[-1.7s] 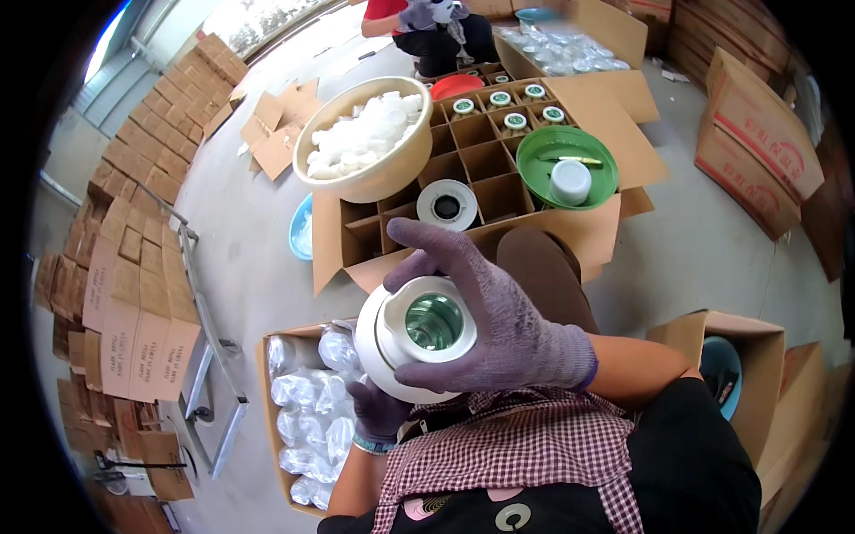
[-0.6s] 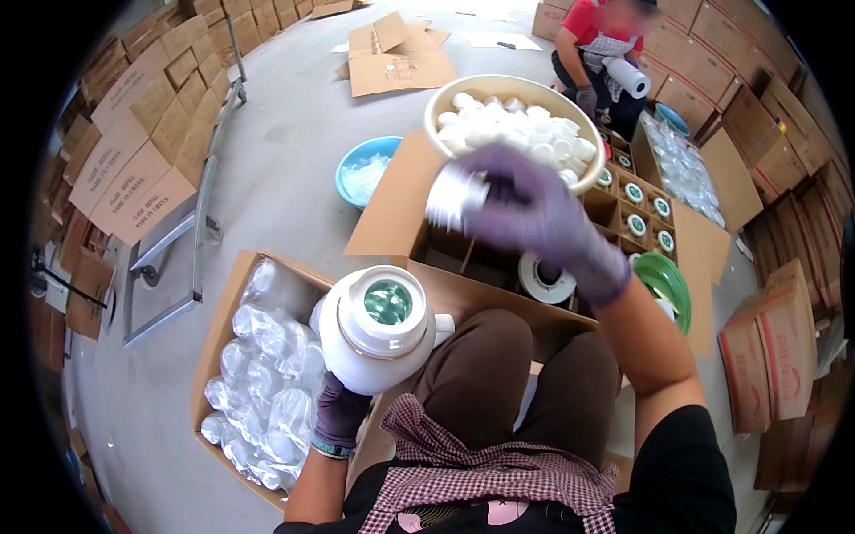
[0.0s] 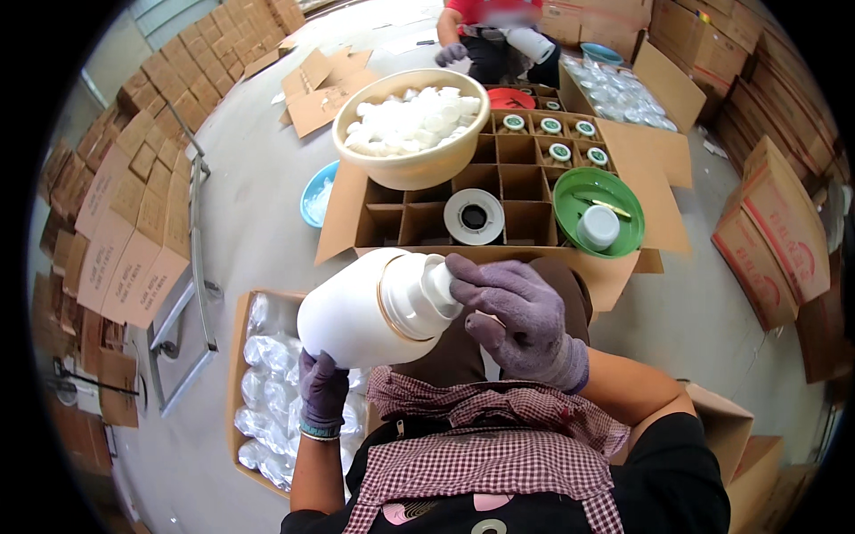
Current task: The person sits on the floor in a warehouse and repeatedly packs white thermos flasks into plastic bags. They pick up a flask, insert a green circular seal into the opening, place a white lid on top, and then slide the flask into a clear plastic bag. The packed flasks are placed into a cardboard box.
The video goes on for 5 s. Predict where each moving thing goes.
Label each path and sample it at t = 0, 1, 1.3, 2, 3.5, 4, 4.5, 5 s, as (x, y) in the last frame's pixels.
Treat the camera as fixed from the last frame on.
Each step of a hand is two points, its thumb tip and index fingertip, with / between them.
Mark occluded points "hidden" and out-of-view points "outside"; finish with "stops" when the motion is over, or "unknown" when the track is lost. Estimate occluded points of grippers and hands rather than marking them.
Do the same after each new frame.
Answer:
white thermos flask: (371, 310) (492, 333) (492, 333) (492, 333) (493, 321) (495, 333) (485, 327) (493, 328)
grey flask base cap with black center: (473, 216) (456, 234) (427, 220) (457, 246) (493, 260) (491, 283) (480, 273) (490, 275)
left hand: (323, 353)/(328, 322) (411, 226)/(458, 223) (410, 257)/(428, 225) (454, 287)/(454, 265) (481, 267)/(488, 262) (489, 317)/(491, 285) (426, 254)/(454, 256) (454, 291)/(471, 252)
right hand: (467, 311)/(467, 293) (483, 172)/(470, 156) (523, 240)/(503, 183) (492, 246)/(497, 220) (522, 263)/(501, 259) (521, 266)/(498, 278) (511, 284)/(502, 257) (547, 281)/(517, 268)

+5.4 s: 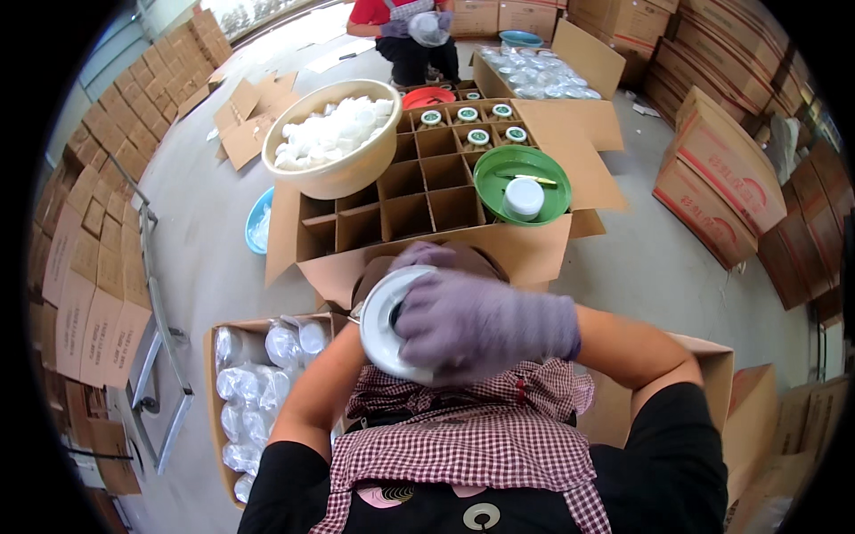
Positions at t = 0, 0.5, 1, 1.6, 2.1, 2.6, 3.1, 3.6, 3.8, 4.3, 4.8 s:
white thermos flask: (407, 327) (434, 345) (406, 377) (414, 327) (413, 317) (416, 333) (424, 372) (450, 349) (428, 331) (408, 322) (423, 270)
grey flask base cap with black center: (405, 322) (449, 298) (449, 361) (424, 293) (413, 284) (423, 309) (455, 356) (484, 313) (453, 284) hidden hidden
green two-pronged wrench: hidden hidden hidden hidden hidden (528, 221) (482, 315) (499, 277) (514, 200) (523, 205) (530, 209)
left hand: (441, 278)/(447, 256) (440, 380)/(400, 306) (410, 396)/(412, 323) (390, 363)/(379, 317) (380, 345)/(375, 310) (383, 357)/(389, 312) (387, 361)/(428, 316) (446, 388)/(409, 328) (414, 354)/(395, 312) (433, 350)/(419, 303) (283, 243)/(272, 231)
right hand: (440, 375)/(404, 363) (438, 347)/(419, 266) (475, 409)/(397, 347) (544, 180)/(551, 171) (541, 208)/(532, 193) (504, 256)/(504, 225) (494, 345)/(468, 350) (477, 288)/(495, 268) (502, 195)/(509, 201) (447, 249)/(425, 215) (454, 238)/(468, 228)

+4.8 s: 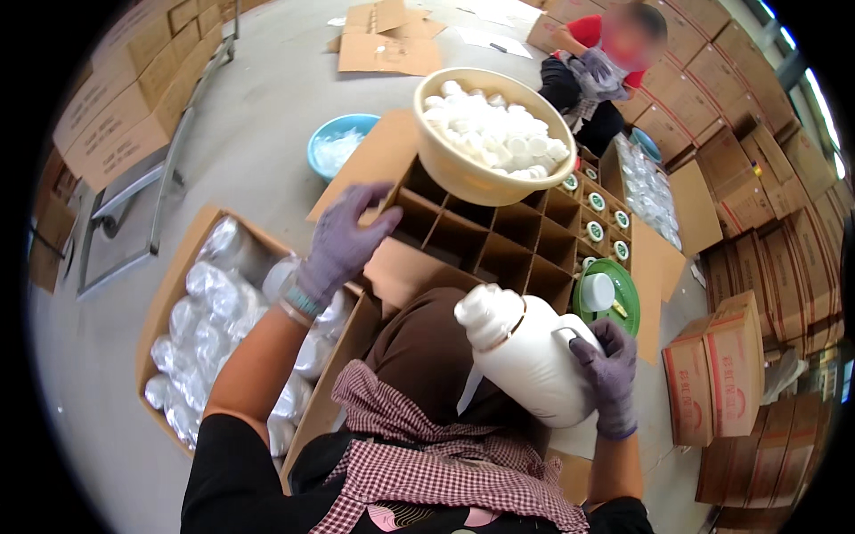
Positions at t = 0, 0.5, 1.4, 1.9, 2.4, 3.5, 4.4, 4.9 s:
white thermos flask: (532, 358) (495, 366) (537, 402) (490, 434) (438, 441) (504, 348) (572, 387) (572, 387)
white flask stopper: (481, 307) (500, 293) (515, 319) hidden hidden hidden hidden hidden
white cup lid: (597, 291) (597, 291) (609, 274) (447, 375) (400, 430) (454, 399) (528, 443) (528, 443)
clear plastic bag: (228, 244) hidden hidden hidden hidden (229, 225) (607, 198) (480, 260)
left hand: (396, 213)/(388, 188) (435, 135)/(417, 109) (614, 273)/(614, 225) (445, 380)/(443, 326) (385, 439)/(418, 367) (222, 205)/(223, 193) (583, 299)/(544, 177) (396, 245)/(399, 223)
right hand: (569, 345)/(580, 341) (530, 375)/(531, 379) (517, 429)/(515, 416) (462, 463)/(471, 439) (479, 444)/(479, 427) (485, 411)/(447, 386) (595, 201)/(604, 191) (486, 327)/(480, 310)

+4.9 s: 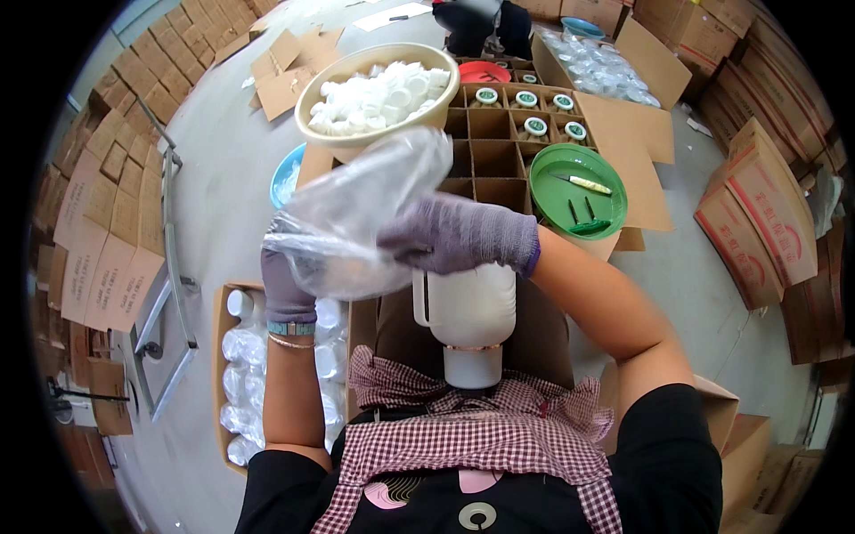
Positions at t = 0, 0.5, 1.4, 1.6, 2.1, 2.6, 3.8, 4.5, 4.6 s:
white thermos flask: (468, 307) (419, 311) (462, 329) (462, 329) (437, 348) (285, 382) (303, 359) (270, 339) (270, 339)
white cup lid: (473, 367) (332, 270) (448, 240) (448, 240) hidden hidden hidden hidden hidden
clear plastic bag: (361, 214) (305, 253) (445, 210) (469, 278) (434, 333) (246, 389) (297, 358) (269, 340) (269, 340)
white cup lid: (239, 303) (239, 303) (239, 303) (239, 303) (239, 303) (239, 303) (239, 303) (225, 301) (216, 301)
left hand: (321, 238)/(317, 220) (284, 241)/(284, 234) (419, 273)/(407, 265) (416, 357)/(408, 342) (431, 321)/(413, 325) (295, 384)/(299, 373) (306, 338)/(305, 337) (237, 299)/(212, 303) (227, 298)/(202, 303)
right hand: (408, 267)/(394, 255) (418, 257)/(439, 271) (522, 263)/(522, 245) (542, 382)/(537, 369) (459, 362)/(471, 320) (374, 426)/(355, 421) (393, 365)/(379, 355) (393, 371)/(375, 363) (395, 369)/(376, 362)

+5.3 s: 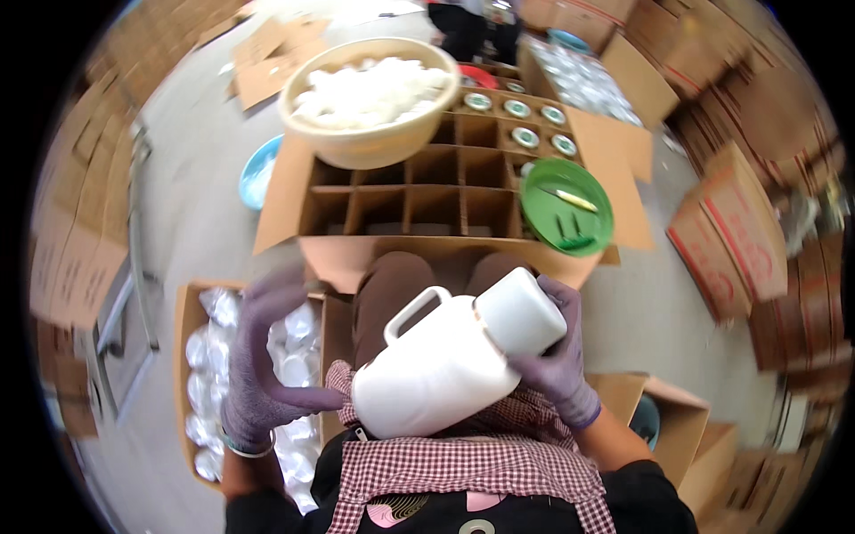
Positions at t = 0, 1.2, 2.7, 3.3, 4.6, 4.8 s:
white thermos flask: (441, 367) (318, 293) (352, 327) (362, 328) (311, 356) (315, 355)
white cup lid: (521, 314) (543, 194) stops
left hand: (358, 417)/(321, 311) (270, 320)/(270, 284) (310, 329)/(355, 285) (312, 348)/(364, 298) (271, 357)/(332, 301) (268, 354)/(329, 298)
right hand: (501, 360)/(533, 291) (436, 387)/(484, 249) (426, 440)/(356, 462) (417, 502)/(382, 511) (400, 521)/(428, 498) (405, 523)/(434, 493)

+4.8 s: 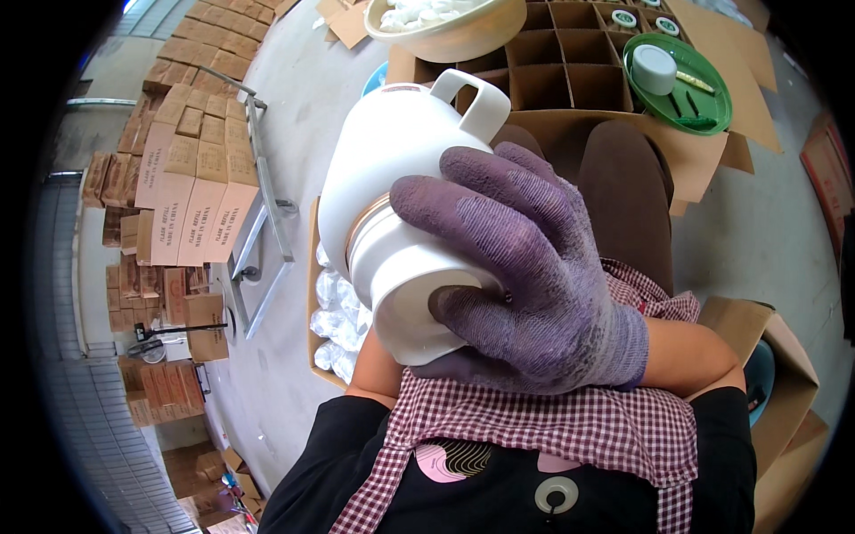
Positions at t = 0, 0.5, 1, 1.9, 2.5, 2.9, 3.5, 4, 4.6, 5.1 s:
white thermos flask: (401, 198) (439, 154) (460, 167) (690, 89) (718, 129) (737, 100) (580, 217) (518, 162) (463, 270) (466, 281)
grey flask base cap with black center: hidden (318, 145) (353, 159) (524, 73) stops
silvered glass flask liner: outside outside outside outside (558, 0) outside (503, 255) (501, 259) (498, 268) (496, 281)
left hand: (356, 197)/(416, 145) (326, 191)/(356, 137) (367, 185)/(364, 166) (537, 100)/(520, 81) outside (558, 2)/outside (466, 283)/(463, 217) (462, 208)/(462, 157) (432, 237)/(481, 177) (409, 230)/(479, 183)
right hand: (433, 365)/(451, 307) (528, 194)/(568, 104) (586, 180)/(550, 180) (752, 166)/(773, 144) (778, 184)/(783, 179) (809, 179)/(800, 148) (664, 152)/(654, 137) (606, 185)/(637, 86) (463, 361)/(438, 204) (457, 376)/(435, 243)

